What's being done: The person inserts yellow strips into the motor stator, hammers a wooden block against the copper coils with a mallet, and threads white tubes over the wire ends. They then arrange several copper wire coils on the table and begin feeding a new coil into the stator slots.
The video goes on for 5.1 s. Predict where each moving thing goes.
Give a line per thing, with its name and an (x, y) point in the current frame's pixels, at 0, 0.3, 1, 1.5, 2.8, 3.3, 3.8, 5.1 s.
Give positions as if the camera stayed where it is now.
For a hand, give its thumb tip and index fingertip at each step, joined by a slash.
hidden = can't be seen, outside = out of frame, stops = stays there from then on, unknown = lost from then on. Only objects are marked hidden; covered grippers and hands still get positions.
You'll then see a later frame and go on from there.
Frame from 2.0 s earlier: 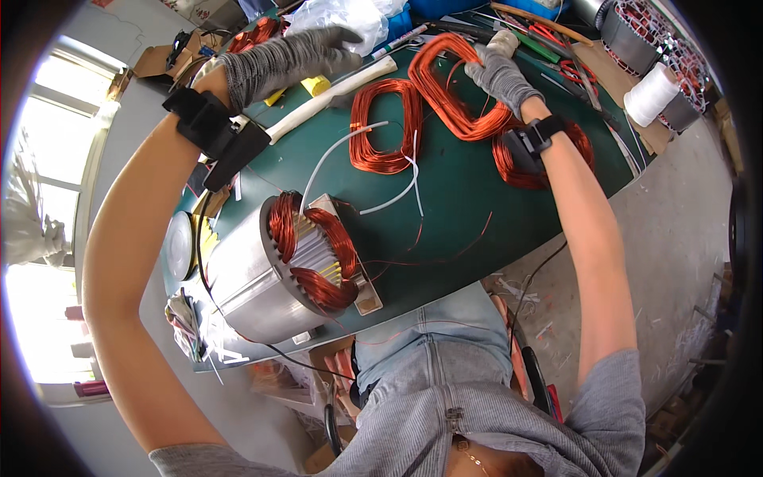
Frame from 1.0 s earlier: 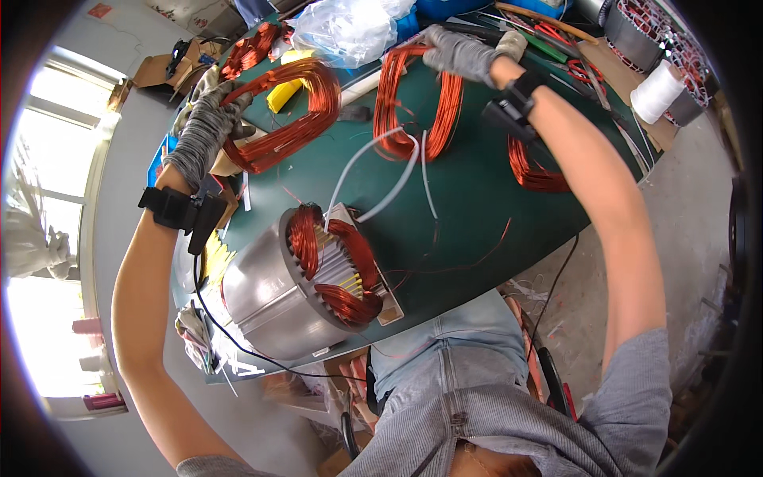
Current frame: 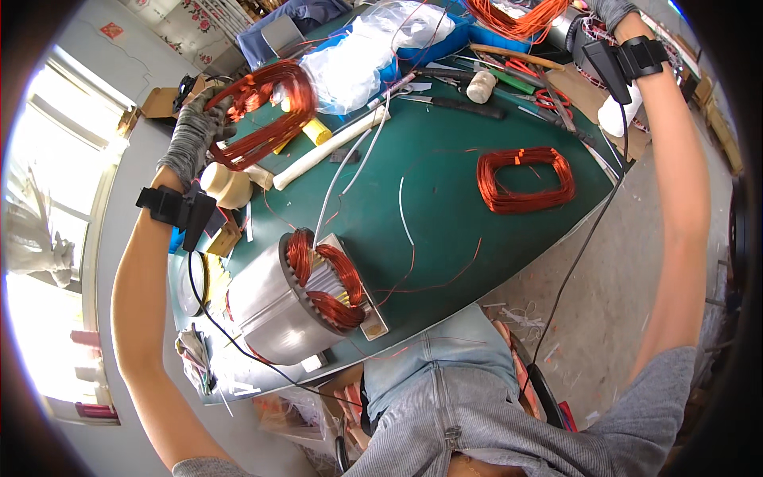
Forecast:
copper wire coil: (262, 116) (220, 66) (345, 27) (392, 81) (450, 67) (482, 63) (460, 80) (468, 81)
copper wire coil: (515, 12) (502, 10) (411, 104) (404, 150) (357, 35) (381, 55) (389, 155) (389, 155)
white insulating tube: (364, 161) (353, 162) (407, 235) (422, 227) (450, 121) (415, 200) (373, 238) (379, 221)
left hand: (229, 98)/(229, 91) (174, 62)/(176, 47) outside (392, 28)/(397, 26) outside (348, 43)/(340, 26) (345, 134)/(340, 109) (405, 165)/(403, 144)
right hand: outside outside (428, 56)/(424, 56) (429, 74)/(428, 65) (478, 81)/(476, 92) (511, 81)/(501, 87) (502, 73)/(485, 69) (507, 75)/(497, 78)

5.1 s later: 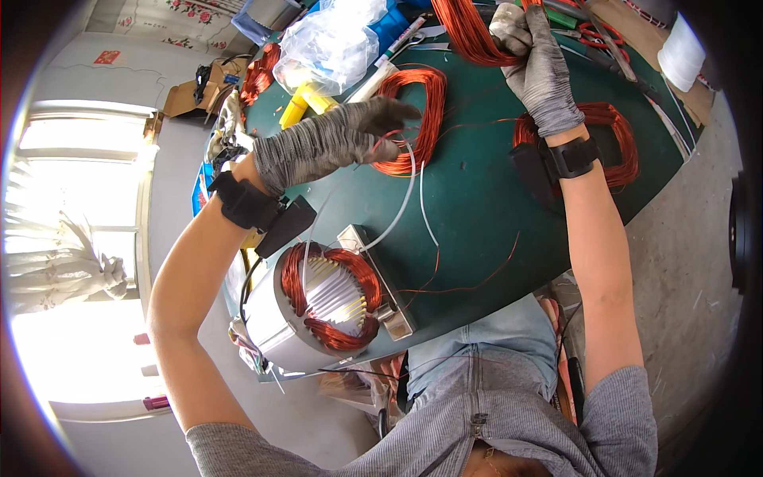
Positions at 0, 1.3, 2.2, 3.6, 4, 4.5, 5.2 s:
copper wire coil: (486, 19) (436, 20) (383, 173) (556, 20) (630, 57) (593, 53) (594, 53)
white insulating tube: (405, 200) (349, 112) (343, 121) hidden (405, 128) (302, 130) (296, 136)
left hand: (407, 154)/(412, 115) (314, 172)/(321, 139) (320, 141)/(347, 127) (321, 117)/(351, 134) (383, 122)/(402, 135) (307, 145)/(310, 131) (371, 146)/(361, 113)
right hand: (537, 6)/(525, 12) (491, 11)/(489, 30) (345, 159)/(334, 117) (516, 28)/(510, 24) outside/(568, 7) (516, 13)/(517, 19) (512, 11)/(513, 17)

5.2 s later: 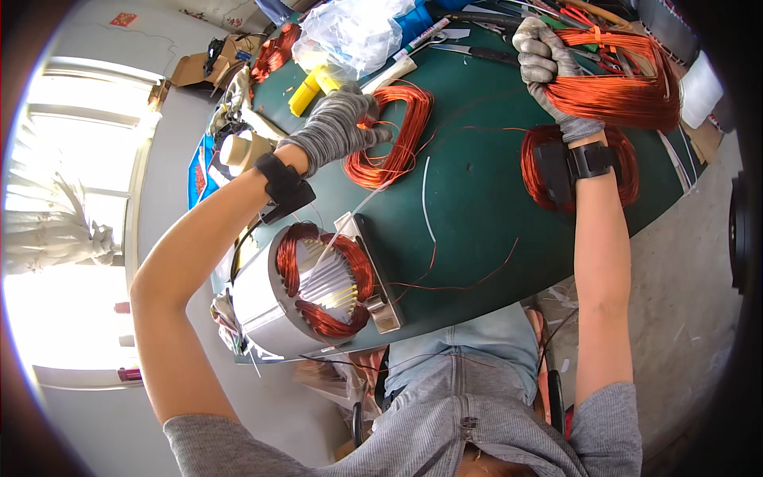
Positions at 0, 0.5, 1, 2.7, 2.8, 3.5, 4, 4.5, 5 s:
copper wire coil: (612, 79) (609, 77) (597, 76) (364, 124) (364, 124) (360, 153) (274, 43) (198, 79) hidden
white insulating tube: (304, 118) (301, 122) hidden hidden hidden hidden hidden (263, 156) (263, 156)
left hand: (380, 138)/(374, 103) (393, 151)/(382, 134) (372, 124)/(371, 119) (325, 96)/(320, 54) (353, 82)/(335, 66) (374, 128)/(384, 108) (239, 24)/(257, 19) outside (351, 78)/(364, 45)
right hand: (539, 26)/(539, 32) (552, 27)/(540, 33) (520, 42)/(524, 49) (412, 79)/(401, 54) (407, 87)/(396, 55) (401, 124)/(392, 105) (449, 80)/(430, 59) outside unknown

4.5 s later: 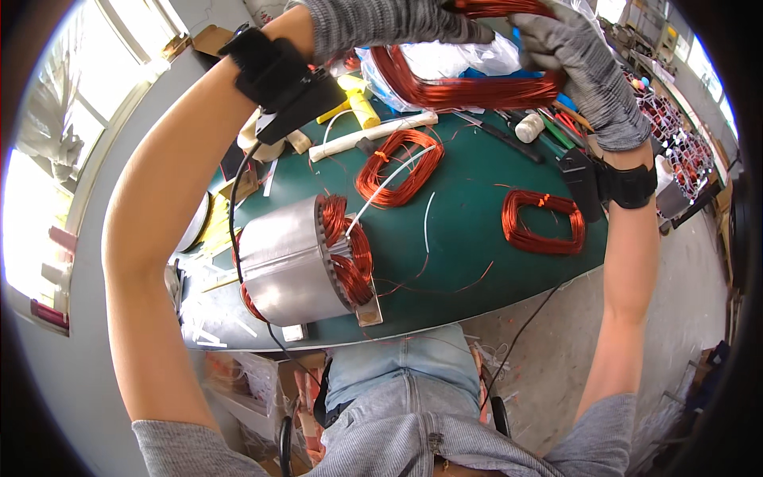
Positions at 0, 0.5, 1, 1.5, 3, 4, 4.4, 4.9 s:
copper wire coil: (467, 54) (585, 32) (586, 54) (487, 135) (437, 153) stops
left hand: (489, 29)/outside (423, 106)/(434, 88) (380, 189)/(415, 178) (348, 156)/(356, 157) (290, 146)/(294, 134) (291, 364)/(256, 340) (275, 340)/(253, 317) (304, 344)/(291, 330)
right hand: (535, 20)/(528, 25) (641, 44)/(641, 47) (635, 64)/(643, 90) (522, 130)/(517, 136) (497, 139)/(489, 132) (371, 340)/(377, 274) (336, 337)/(343, 281) (554, 224)/(559, 199)

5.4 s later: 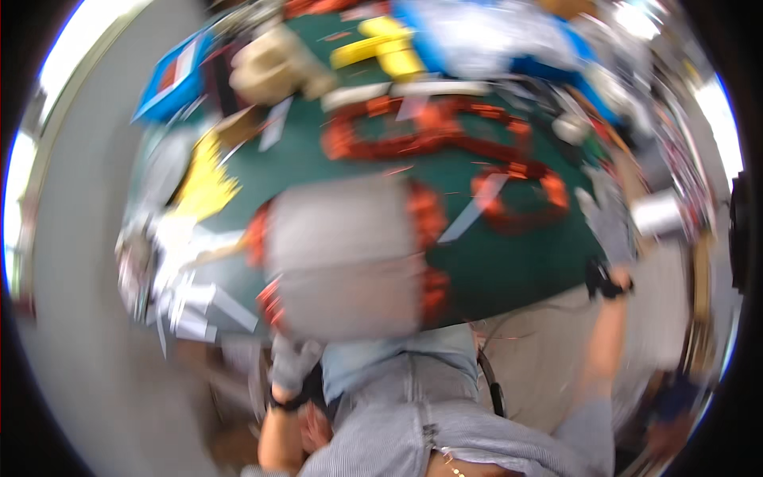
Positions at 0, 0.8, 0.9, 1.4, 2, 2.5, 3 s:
long flat metal slot tool: hidden hidden hidden (572, 238) (458, 173) (515, 234) (505, 261)
left hand: (323, 336)/(308, 304) (296, 322)/(277, 303) (292, 328)/(273, 309) (368, 346)/(345, 257) (385, 308)/(424, 254) (416, 309)/(409, 251) (411, 301)/(405, 238)
right hand: (586, 201)/(588, 180) (517, 95)/(513, 91) (528, 92)/(522, 93) (666, 236)/(658, 222) (439, 198)/(433, 171) (550, 205)/(525, 218) (564, 237)/(549, 265)

